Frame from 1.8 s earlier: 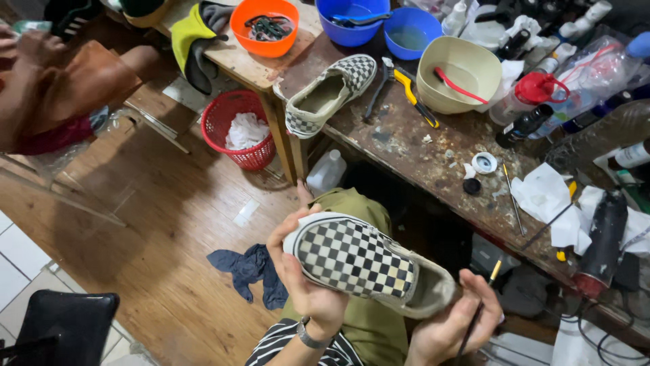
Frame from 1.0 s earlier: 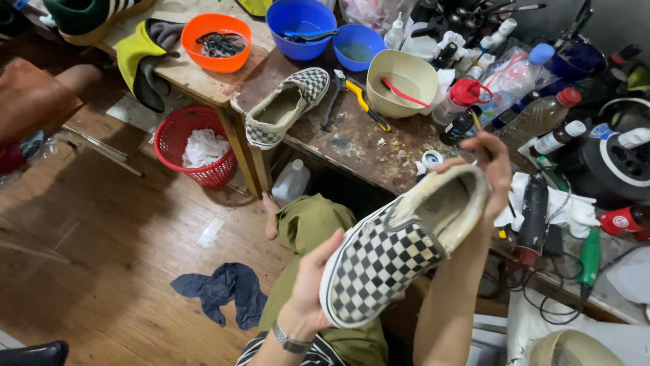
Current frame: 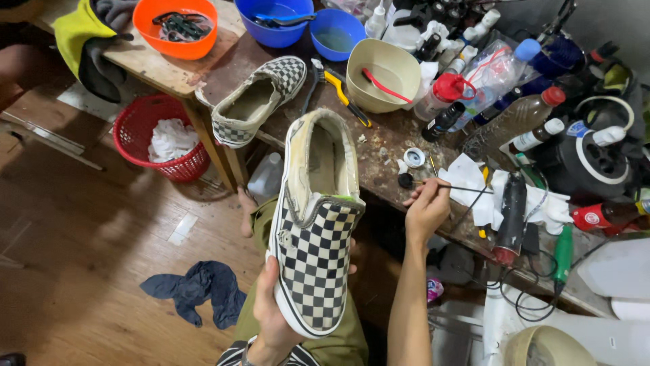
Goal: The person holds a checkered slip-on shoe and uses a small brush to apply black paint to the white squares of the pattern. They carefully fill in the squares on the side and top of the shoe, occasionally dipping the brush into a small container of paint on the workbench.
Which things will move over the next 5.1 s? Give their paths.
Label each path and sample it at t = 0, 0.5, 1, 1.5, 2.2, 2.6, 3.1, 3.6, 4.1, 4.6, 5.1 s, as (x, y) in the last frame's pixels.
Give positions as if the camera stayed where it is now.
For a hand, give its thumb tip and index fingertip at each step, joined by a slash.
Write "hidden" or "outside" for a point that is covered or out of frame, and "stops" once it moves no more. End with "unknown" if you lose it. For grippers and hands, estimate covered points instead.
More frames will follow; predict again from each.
checkered slip-on shoe: (318, 224) (327, 223) (328, 226) (344, 244) (347, 253) stops
small black-handled paintbrush: (452, 187) (444, 182) (458, 201) (452, 319) (449, 346) (448, 350) (445, 349) (442, 346) stops
left hand: (272, 264)/(329, 241) (281, 259)/(330, 229) (282, 257)/(339, 234) (299, 273)/(373, 265) (296, 292)/(380, 279) (292, 296)/(376, 279) (295, 296)/(376, 282) (294, 299)/(379, 288) (295, 296)/(379, 293) (294, 295)/(374, 282) (296, 297)/(382, 296)
right hand: (437, 187)/(425, 189) (430, 184)/(421, 185) (455, 199)/(447, 198) (430, 315)/(416, 311) (437, 339)/(414, 335) (438, 348)/(415, 339) (426, 341)/(415, 340) (423, 337)/(415, 337) (420, 335)/(411, 338) (422, 335)/(411, 337) (414, 332)/(410, 341)

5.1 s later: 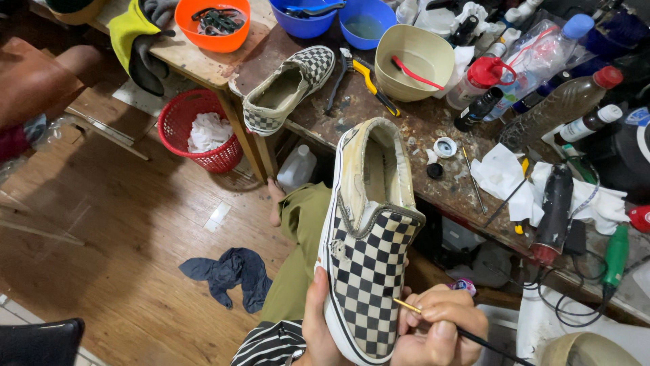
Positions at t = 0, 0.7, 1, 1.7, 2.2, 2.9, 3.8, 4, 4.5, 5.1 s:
right hand: (435, 315)/(431, 323) (445, 319)/(432, 318) (449, 322)/(434, 317) (443, 319)/(428, 316) (437, 313)/(432, 321) (447, 319)/(432, 317) (449, 320)/(432, 320) (445, 317)/(431, 322) (451, 327)/(434, 323) (454, 326)/(433, 324)

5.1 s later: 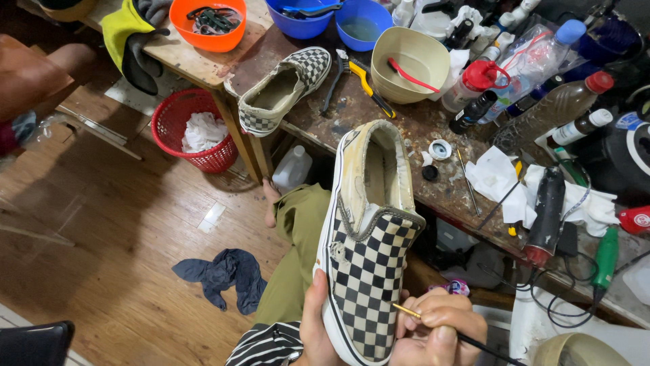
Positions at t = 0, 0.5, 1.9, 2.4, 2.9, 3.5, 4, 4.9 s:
checkered slip-on shoe: (370, 243) (369, 242) (366, 243) (365, 244) (372, 248) (368, 244) (364, 235) (347, 222)
small black-handled paintbrush: (458, 336) (457, 336) (458, 336) (462, 341) (456, 340) (441, 331) (509, 326) (484, 353)
left hand: (319, 279)/(405, 291) (317, 279)/(404, 294) (313, 276)/(399, 286) (313, 277)/(396, 276) (322, 262)/(399, 259) (320, 263)/(392, 256) (315, 256)/(378, 238) (299, 253)/(357, 227)
right hand: (450, 329)/(429, 327) (442, 321)/(428, 328) (447, 328)/(431, 325) (447, 333)/(433, 331) (443, 335)/(435, 330) (435, 329)/(424, 323) (515, 339)/(508, 327) outside

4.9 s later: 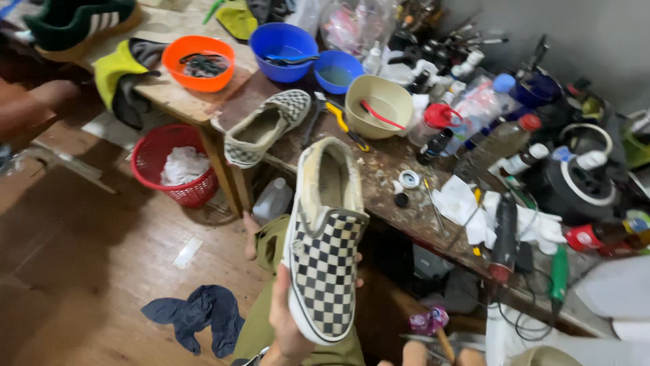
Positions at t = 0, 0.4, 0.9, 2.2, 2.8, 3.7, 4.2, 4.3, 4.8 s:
checkered slip-on shoe: (325, 240) (325, 239) (323, 243) (320, 235) (325, 244) (328, 249) (338, 253) stops
small black-handled paintbrush: (447, 348) (471, 312) (496, 274) (432, 192) (460, 239) (410, 334) stops
left hand: (282, 269)/(335, 244) (279, 271)/(330, 244) (286, 279)/(327, 254) (283, 276)/(322, 251) (285, 276)/(327, 252) (278, 284)/(345, 257) (288, 278)/(356, 264) stops

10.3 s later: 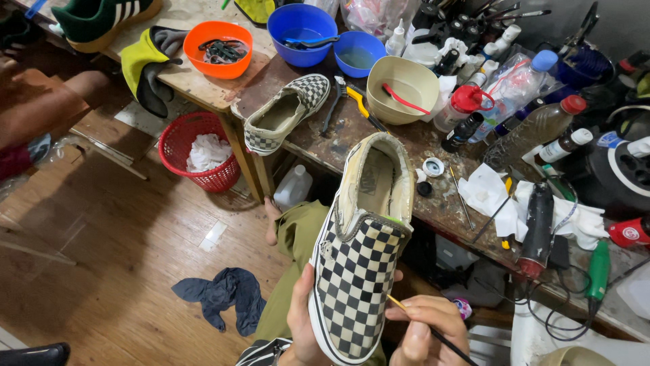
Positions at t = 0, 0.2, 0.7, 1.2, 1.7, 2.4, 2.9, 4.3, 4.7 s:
right hand: (422, 324)/(411, 317) (422, 324)/(412, 319) (424, 327)/(413, 319) (419, 335)/(404, 332) (419, 335)/(404, 332) (429, 325)/(418, 314) (421, 324)/(409, 317) stops

